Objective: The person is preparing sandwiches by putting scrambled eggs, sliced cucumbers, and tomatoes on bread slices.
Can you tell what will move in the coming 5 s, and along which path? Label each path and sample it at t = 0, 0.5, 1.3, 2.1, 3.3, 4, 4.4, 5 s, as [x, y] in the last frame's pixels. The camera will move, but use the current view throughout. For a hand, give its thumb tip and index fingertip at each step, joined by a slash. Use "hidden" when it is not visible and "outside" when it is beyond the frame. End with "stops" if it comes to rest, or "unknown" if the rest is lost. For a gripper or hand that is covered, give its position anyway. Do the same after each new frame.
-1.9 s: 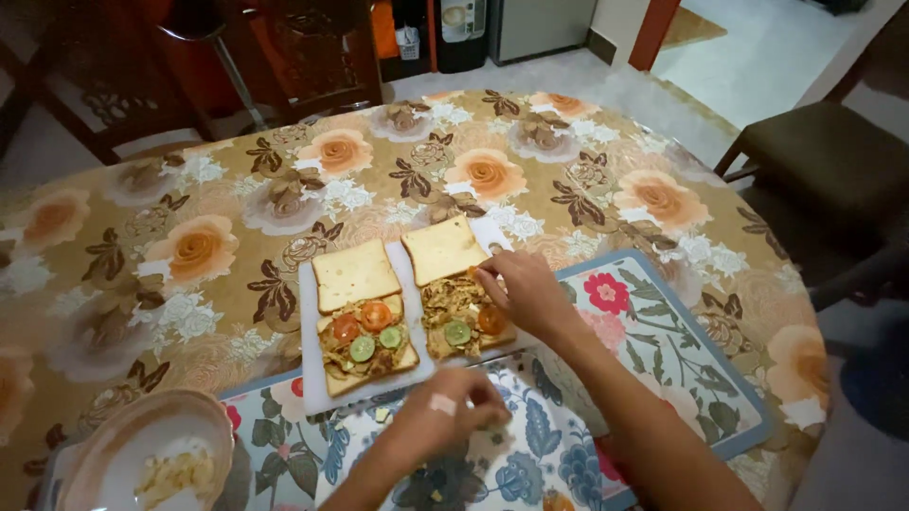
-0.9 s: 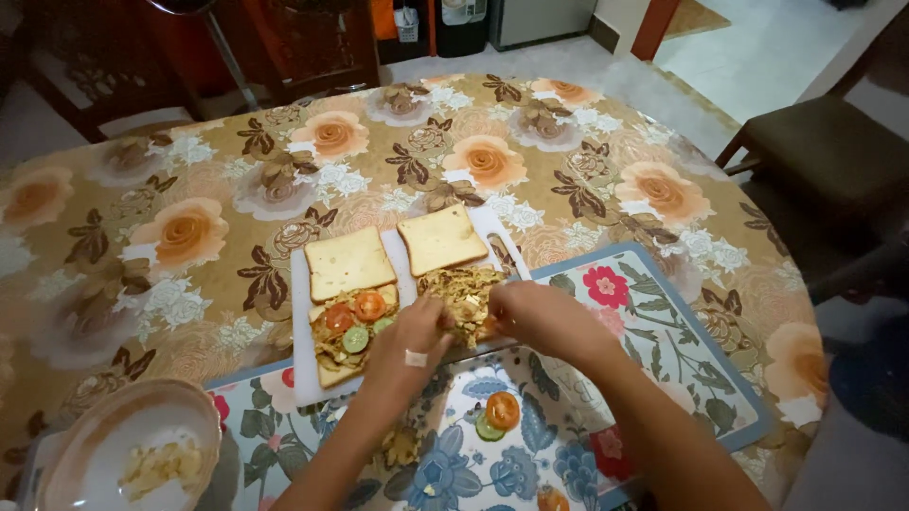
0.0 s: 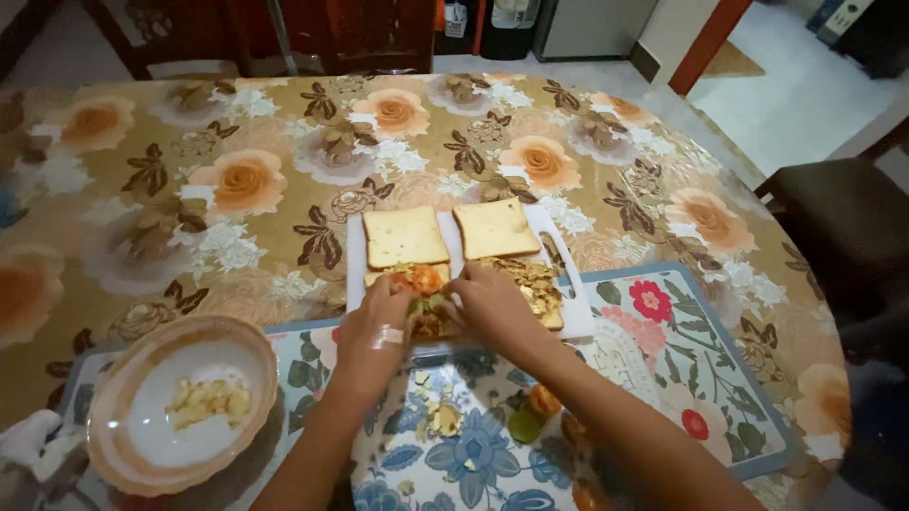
tomato slice: [399, 281] [399, 281] [392, 284] [533, 420] hidden hidden hidden hidden
tomato slice: [426, 280] [426, 280] [421, 280] [559, 409] hidden hidden hidden hidden
cucumber slice: [439, 302] [457, 314] hidden hidden hidden hidden hidden hidden
left hand: [409, 315]/[408, 301] [425, 321]/[415, 312] [399, 292]/[382, 271] [536, 412]/[533, 402] [453, 328]/[441, 317] [460, 332]/[456, 317] stops
right hand: [440, 306]/[449, 293] [462, 318]/[467, 314] [427, 286]/[430, 260] [570, 389]/[567, 385] [473, 491]/[467, 484] [512, 310]/[523, 289] [511, 335]/[510, 316] [516, 322]/[502, 300]

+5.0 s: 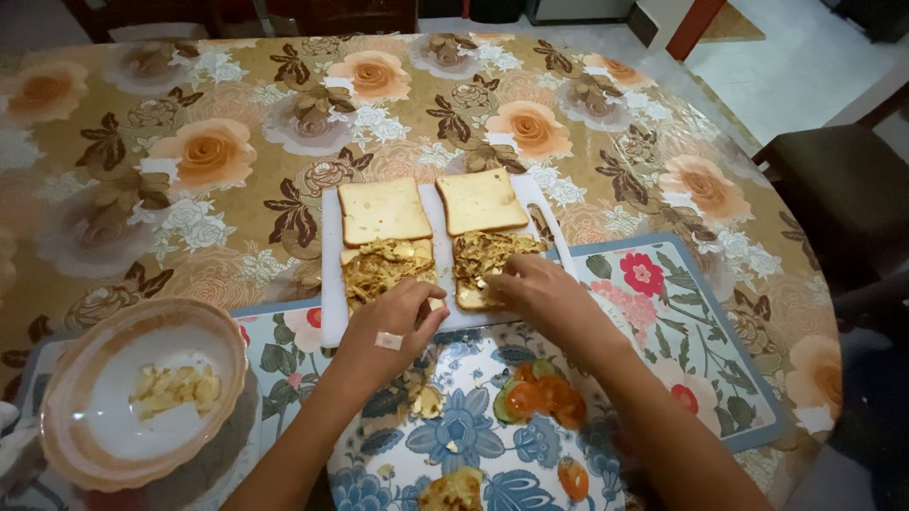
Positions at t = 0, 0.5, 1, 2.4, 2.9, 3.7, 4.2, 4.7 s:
large omelette piece: [490, 251] [490, 251] [490, 251] [490, 251] [490, 251] [490, 251] [517, 249] [509, 244]
left hand: [443, 313]/[439, 298] [443, 313]/[437, 299] [443, 313]/[438, 297] [440, 310]/[433, 294] [440, 311]/[432, 292] [442, 310]/[437, 293] [481, 255]/[479, 231] [484, 258]/[480, 226]
right hand: [503, 303]/[489, 280] [504, 313]/[500, 298] [502, 303]/[506, 293] [494, 312]/[517, 322] [497, 309]/[510, 314] [498, 299]/[497, 288] [508, 252]/[513, 236] [508, 253]/[513, 241]

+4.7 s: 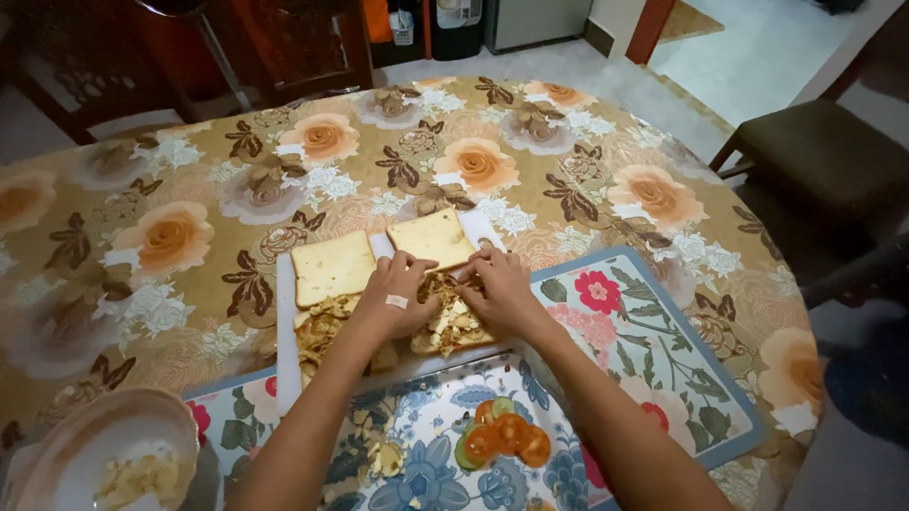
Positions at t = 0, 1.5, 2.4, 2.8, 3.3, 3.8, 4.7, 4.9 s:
large omelette piece: [446, 288] outside stops
left hand: [436, 301]/[430, 270] [403, 465]/[393, 428] [426, 315]/[419, 293] [423, 320]/[418, 309] [420, 312]/[423, 303] [423, 308]/[418, 300] [379, 422]/[372, 406] [415, 361]/[411, 344]
right hand: [458, 293]/[463, 280] [475, 332]/[476, 318] [451, 308]/[446, 292] [433, 325]/[435, 289] [442, 319]/[433, 296] [441, 313]/[435, 289] [466, 333]/[460, 320] [460, 354]/[453, 330]

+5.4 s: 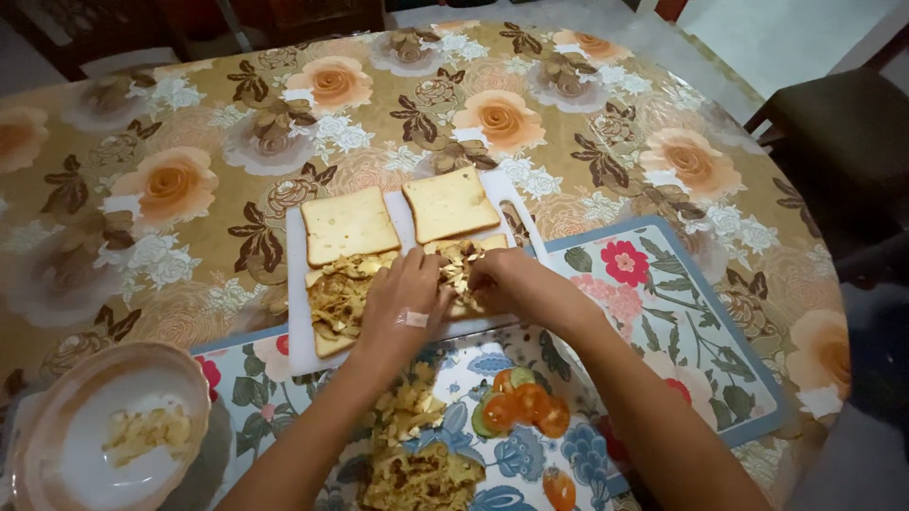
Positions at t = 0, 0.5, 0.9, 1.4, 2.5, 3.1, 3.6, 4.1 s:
left hand: [448, 290]/[438, 266] [447, 302]/[438, 257] [440, 275]/[435, 257] [433, 286]/[434, 271] [429, 290]/[413, 284] [438, 301]/[425, 293] [391, 406]/[387, 395] [381, 420]/[379, 411]
right hand: [484, 297]/[475, 289] [481, 287]/[462, 252] [467, 276]/[453, 250] [463, 286]/[455, 264] [442, 289]/[440, 274] [460, 293]/[448, 280] [432, 385]/[418, 379] [435, 397]/[419, 388]

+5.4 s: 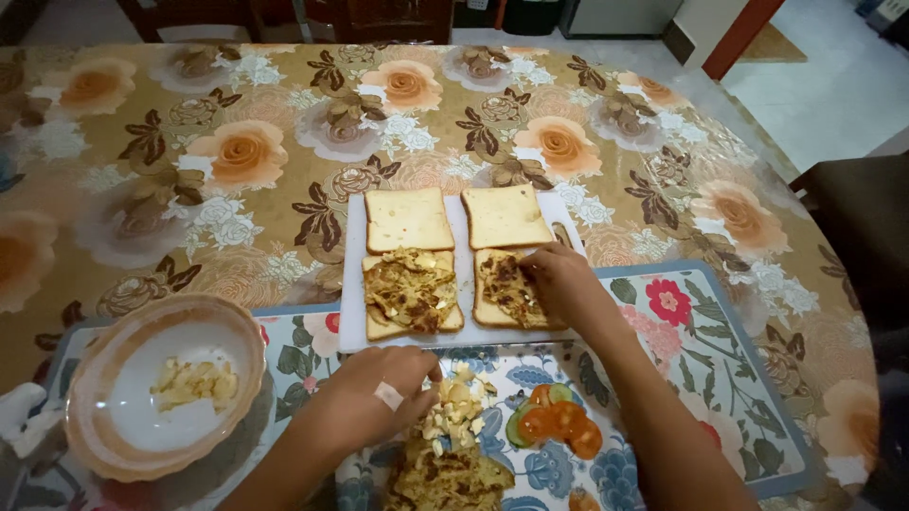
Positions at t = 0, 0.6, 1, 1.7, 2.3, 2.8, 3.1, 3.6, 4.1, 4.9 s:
left hand: [434, 396]/[429, 381] [404, 319]/[398, 310] [406, 319]/[398, 299] [408, 322]/[401, 304] [411, 322]/[401, 307] [412, 324]/[401, 305] [411, 325]/[396, 307] stops
right hand: [530, 271]/[523, 262] [466, 384]/[452, 378] [476, 407]/[458, 397] [533, 313]/[519, 296] [519, 300]/[522, 295] [532, 304]/[530, 297] [473, 401]/[468, 397] [523, 313]/[512, 292] [522, 305]/[529, 301] [507, 300]/[526, 264]

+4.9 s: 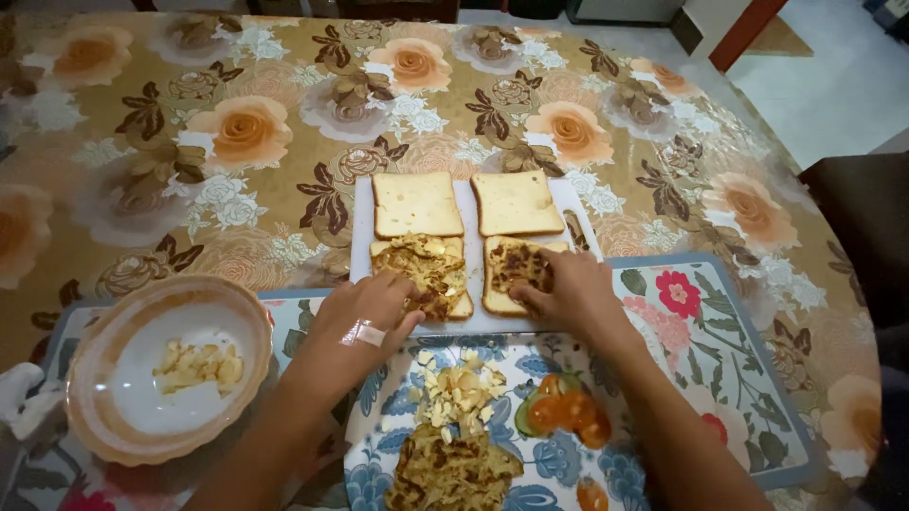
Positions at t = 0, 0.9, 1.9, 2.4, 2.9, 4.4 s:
browned omelette piece: [524, 270] [413, 467] [445, 471] stops
small browned omelette scrap: hidden [512, 258] [508, 258] [450, 456] [459, 456] [459, 456]
large omelette piece: [425, 270] [425, 270] [425, 270] [425, 270] [427, 269] [420, 251]
left hand: [417, 319]/[405, 301] [422, 321]/[405, 304] [423, 319]/[412, 299] [394, 288]/[389, 276] [411, 294]/[408, 274] [409, 244]/[403, 236]
right hand: [513, 291]/[533, 255] [457, 486]/[451, 457] [535, 264]/[535, 256] [474, 468]/[471, 454] [494, 444]/[484, 411] [514, 386]/[505, 350]

